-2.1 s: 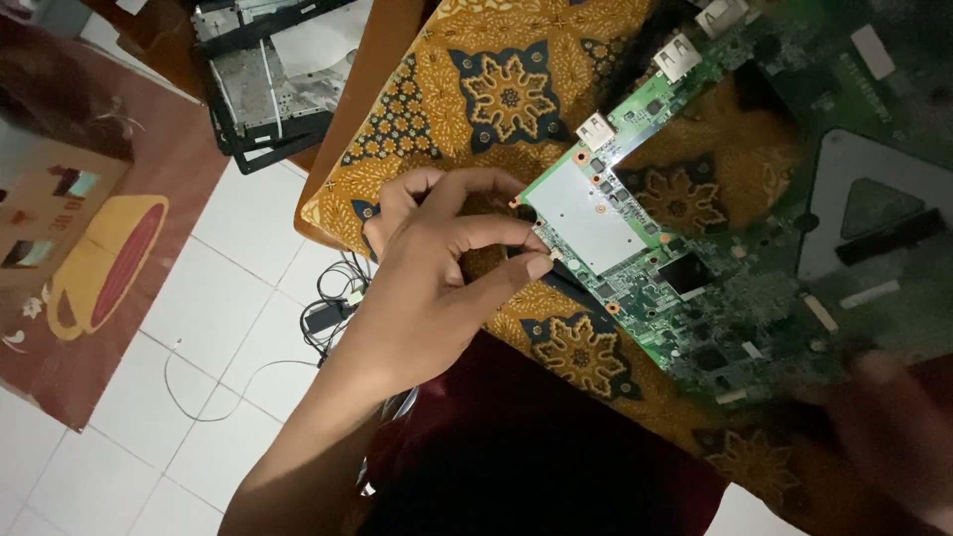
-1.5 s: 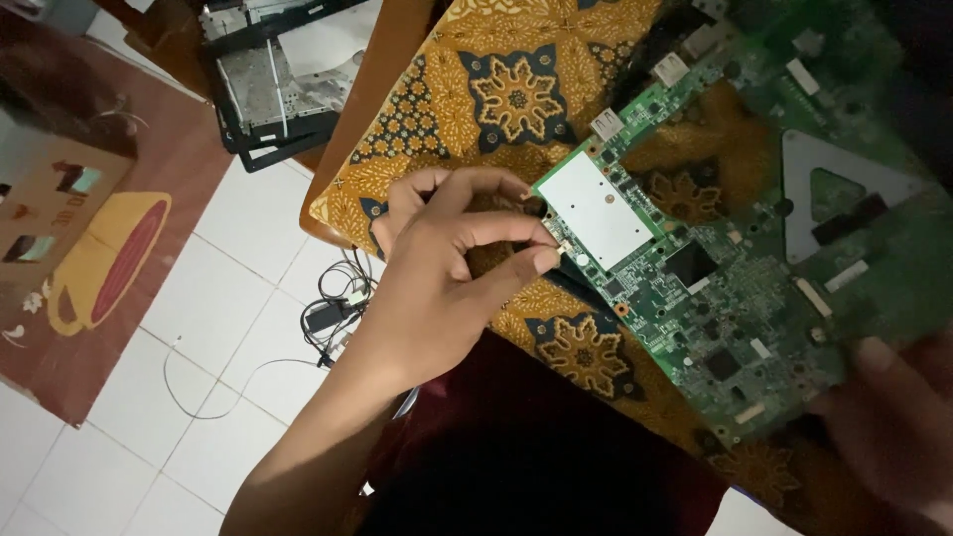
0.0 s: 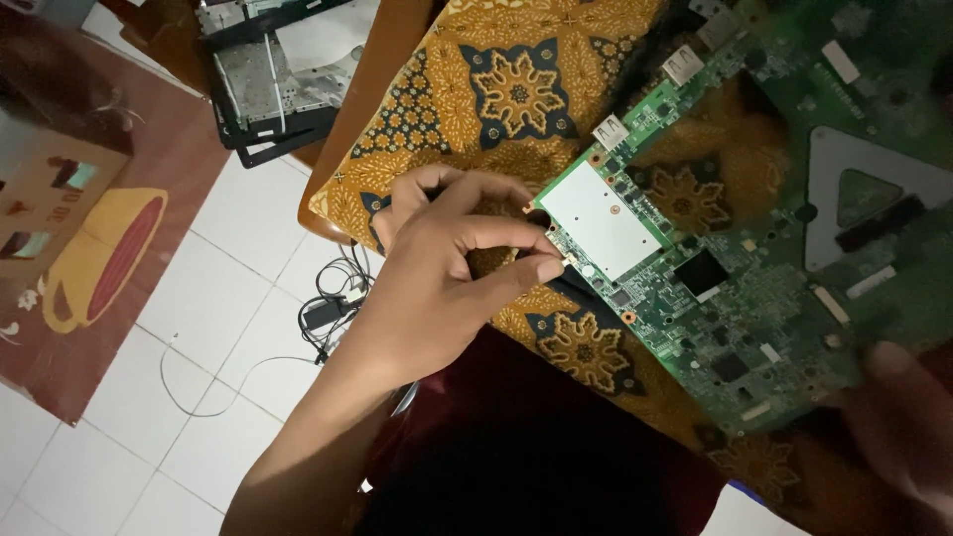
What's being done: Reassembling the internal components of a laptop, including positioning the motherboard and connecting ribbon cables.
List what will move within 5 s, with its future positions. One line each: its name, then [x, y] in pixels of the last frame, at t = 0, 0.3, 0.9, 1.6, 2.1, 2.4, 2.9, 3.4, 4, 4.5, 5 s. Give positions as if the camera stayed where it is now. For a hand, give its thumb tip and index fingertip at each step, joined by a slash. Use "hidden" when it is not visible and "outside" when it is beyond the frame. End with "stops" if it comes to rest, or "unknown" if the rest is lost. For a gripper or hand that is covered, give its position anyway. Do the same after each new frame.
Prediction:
green laptop motherboard: [782, 223] [779, 225] [757, 227] [742, 231] [744, 218] [746, 214] [741, 213] [724, 218] [738, 216] [761, 202] [745, 191]
thin wire with white plug: [564, 262] [562, 260] [566, 250] [570, 269] [572, 281] stops
left hand: [556, 265]/[560, 263] [555, 264]/[560, 261] [557, 256]/[560, 248] [575, 294]/[523, 282] [554, 291]/[543, 249] [582, 282]/[570, 247] [565, 270]/[576, 273] [539, 259]/[537, 226] [547, 233]/[547, 158] [622, 121]/[616, 26] [625, 87]/[626, 19]

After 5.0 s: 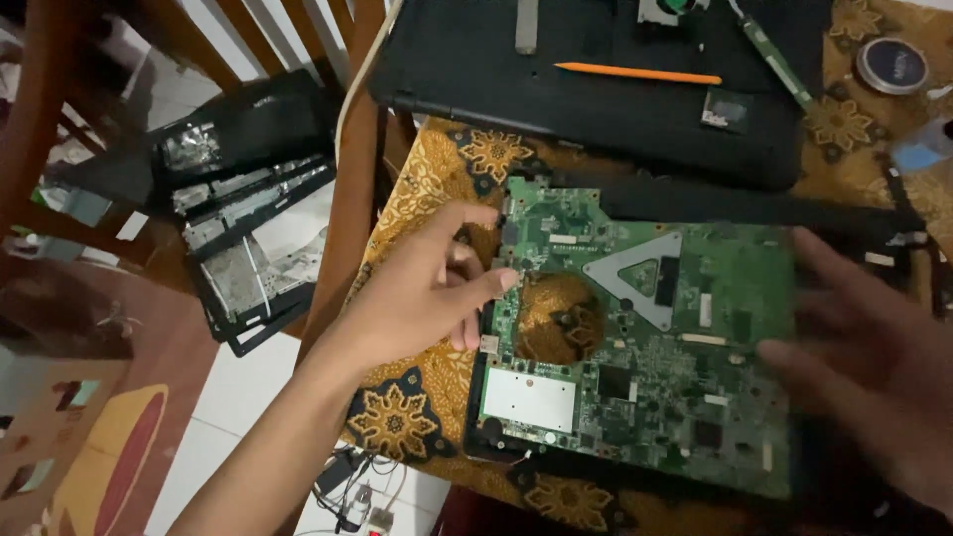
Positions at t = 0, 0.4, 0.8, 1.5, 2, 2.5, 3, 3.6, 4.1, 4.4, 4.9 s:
green laptop motherboard: [637, 331] [620, 330] [610, 329] [618, 336] [631, 338] [617, 326] [610, 316] [599, 276] [588, 281] [594, 295] [607, 309]
left hand: [511, 282]/[502, 222] [505, 304]/[499, 233] [489, 298]/[482, 237] [497, 332]/[477, 275] [488, 326]/[486, 275] [458, 317]/[480, 285] [457, 382]/[465, 337] [461, 388]/[474, 339] [455, 376]/[473, 341] [468, 366]/[474, 337] [472, 366]/[476, 317]
right hand: [771, 350]/[807, 231] [736, 364]/[770, 253] [755, 375]/[760, 287] [758, 409]/[771, 284] [765, 387]/[756, 268] [740, 379]/[761, 279] [600, 471]/[578, 364] [540, 381]/[544, 356] [531, 378]/[522, 352] [536, 415]/[510, 353] [575, 447]/[526, 379]

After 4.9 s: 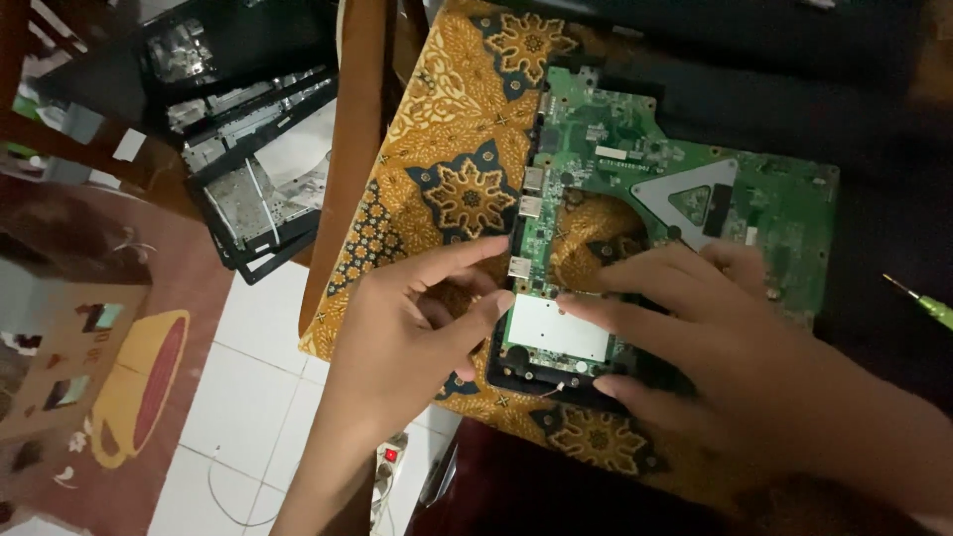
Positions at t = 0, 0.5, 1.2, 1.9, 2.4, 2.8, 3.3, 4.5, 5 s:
green laptop motherboard: [667, 238] [673, 233] [650, 259] [654, 258] [660, 248] [673, 247] stops
thin wire with white plug: [555, 390] [555, 390] [555, 390] [555, 390] [555, 390] [554, 382] [553, 373] [566, 383] [571, 367]
left hand: [503, 299]/[508, 243] [527, 280]/[508, 257] [539, 261]/[510, 249] [531, 265]/[508, 261] [538, 312]/[509, 265] [548, 412]/[552, 390] [533, 393]/[538, 379] [558, 378]/[557, 372] [566, 377]/[559, 358]
right hand: [613, 391]/[564, 316] [643, 396]/[593, 293] [798, 439]/[801, 302] [815, 461]/[818, 311] [810, 409]/[842, 301] [618, 447]/[601, 409] [567, 378]/[574, 373] [593, 398]/[583, 379] [590, 408]/[582, 381]

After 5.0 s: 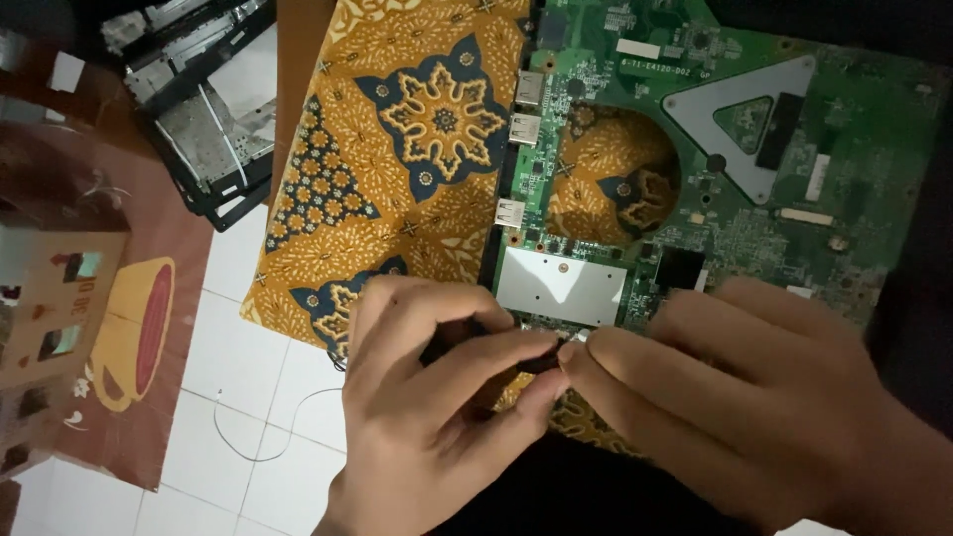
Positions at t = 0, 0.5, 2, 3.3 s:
left hand: [563, 363]/[554, 337] [554, 352]/[552, 360] [547, 380]/[546, 344] [548, 332]/[554, 322]
right hand: [593, 397]/[583, 361] [600, 408]/[580, 359] [598, 399]/[573, 347] [569, 354]/[568, 340]

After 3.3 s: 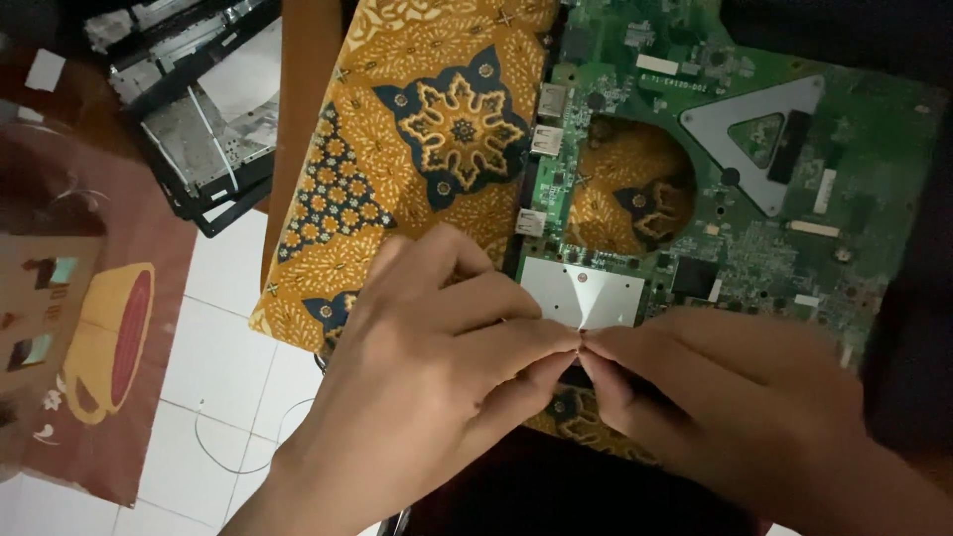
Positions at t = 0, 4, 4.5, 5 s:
right hand: [592, 366]/[590, 352] outside outside outside

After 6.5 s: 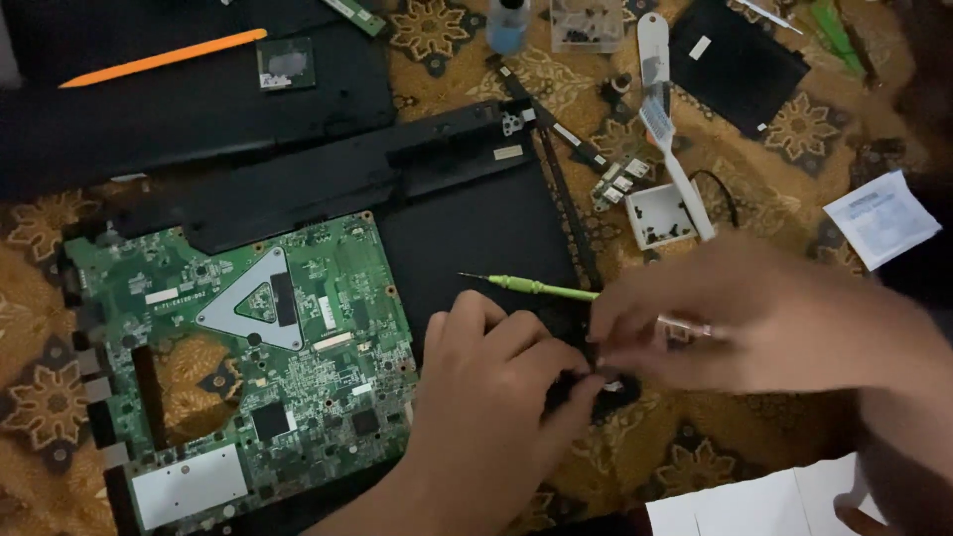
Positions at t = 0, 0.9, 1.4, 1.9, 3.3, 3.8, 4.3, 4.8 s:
small USB board with black ribbon cable: [619, 182] [624, 182] [667, 185] [799, 107] [618, 334] [613, 339] stops
left hand: [601, 381]/[583, 372] [612, 387]/[606, 379] [609, 385]/[605, 372] [601, 379]/[601, 375] [606, 373]/[591, 364] [595, 374]/[580, 364] [609, 375]/[591, 368] [603, 369]/[589, 371]
right hand: [625, 348]/[600, 339] [632, 211]/[637, 145] [678, 199]/[670, 162] [774, 114]/[816, 80] [625, 359]/[627, 297] [621, 363]/[626, 302] [642, 365]/[636, 307] [640, 367]/[642, 303]

